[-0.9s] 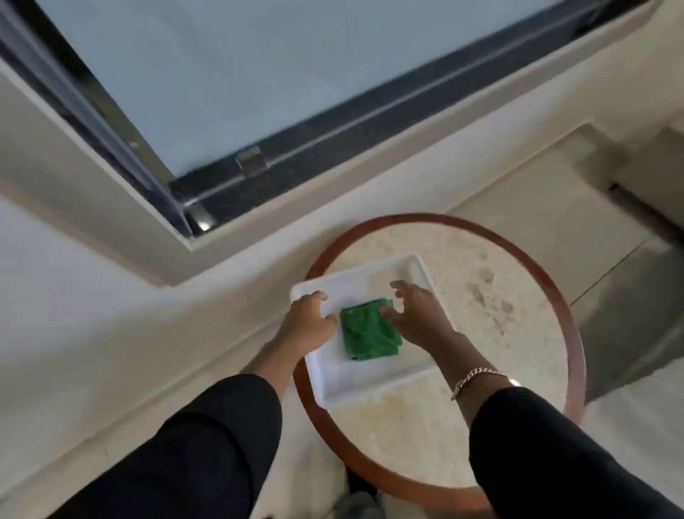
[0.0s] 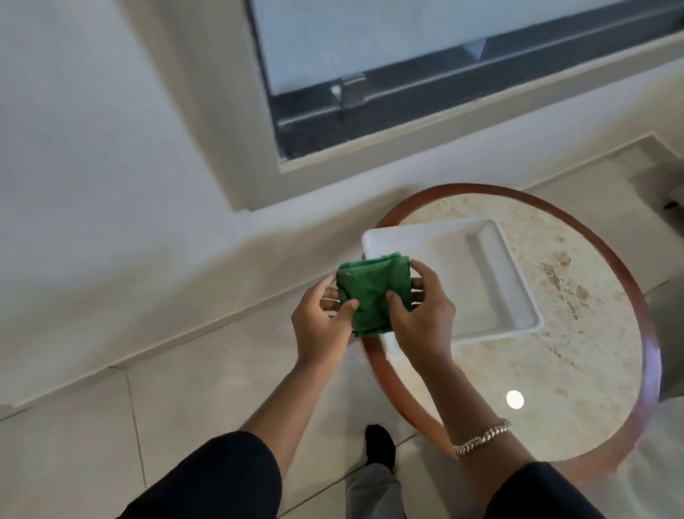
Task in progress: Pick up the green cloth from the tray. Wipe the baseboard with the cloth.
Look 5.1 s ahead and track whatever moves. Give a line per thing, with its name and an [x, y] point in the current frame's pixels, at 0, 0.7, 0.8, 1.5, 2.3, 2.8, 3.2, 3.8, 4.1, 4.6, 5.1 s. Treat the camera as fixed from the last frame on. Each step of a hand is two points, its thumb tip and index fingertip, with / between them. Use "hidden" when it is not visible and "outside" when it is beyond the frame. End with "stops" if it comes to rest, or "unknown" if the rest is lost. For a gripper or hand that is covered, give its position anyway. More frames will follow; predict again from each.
green cloth: [374, 294] [197, 386] [200, 378] [218, 350] [232, 338] [250, 331] [257, 325] [228, 336] [197, 351] [224, 342] [248, 327]
left hand: [354, 303]/[338, 273] [188, 396]/[182, 384] [192, 387]/[186, 375] [197, 376]/[180, 360] [190, 382]/[175, 363] [189, 382]/[174, 363] [182, 386]/[170, 366] stops
right hand: [394, 296]/[410, 262] [213, 379]/[215, 369] [215, 371]/[216, 363] [213, 359]/[214, 345] [219, 342]/[227, 331] [239, 333]/[247, 323] [250, 330]/[254, 319] [223, 343]/[226, 333] [191, 360]/[195, 348] [210, 346]/[220, 333] [244, 332]/[254, 321]

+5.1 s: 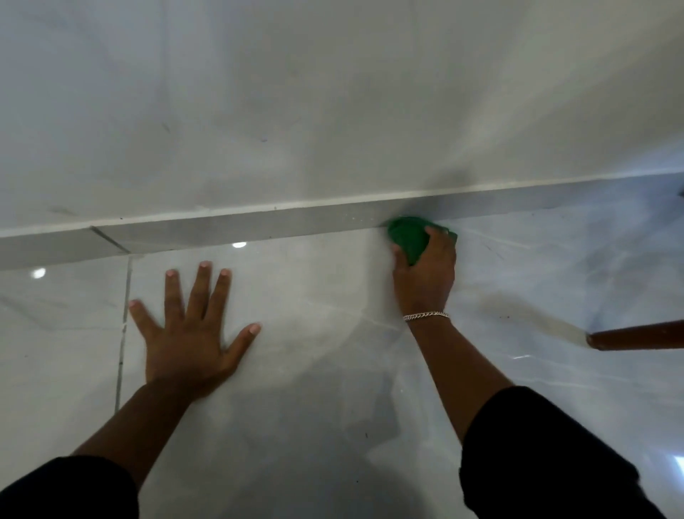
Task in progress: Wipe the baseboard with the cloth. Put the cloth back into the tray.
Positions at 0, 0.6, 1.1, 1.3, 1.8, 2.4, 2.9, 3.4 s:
green cloth: [419, 240] [366, 237] [253, 251] [354, 239] [375, 234] [384, 246] [270, 248] hidden
left hand: [253, 325]/[222, 271] [253, 325]/[222, 273] [255, 328]/[216, 274] [253, 326]/[215, 273] [257, 326]/[219, 272] [262, 318]/[220, 267] [175, 224]/[203, 226] unknown
right hand: [398, 251]/[423, 235] [362, 246]/[364, 233] [240, 265]/[251, 253] [349, 248]/[353, 245] [367, 247]/[368, 246] [384, 245]/[390, 245] [278, 232]/[281, 234] unknown

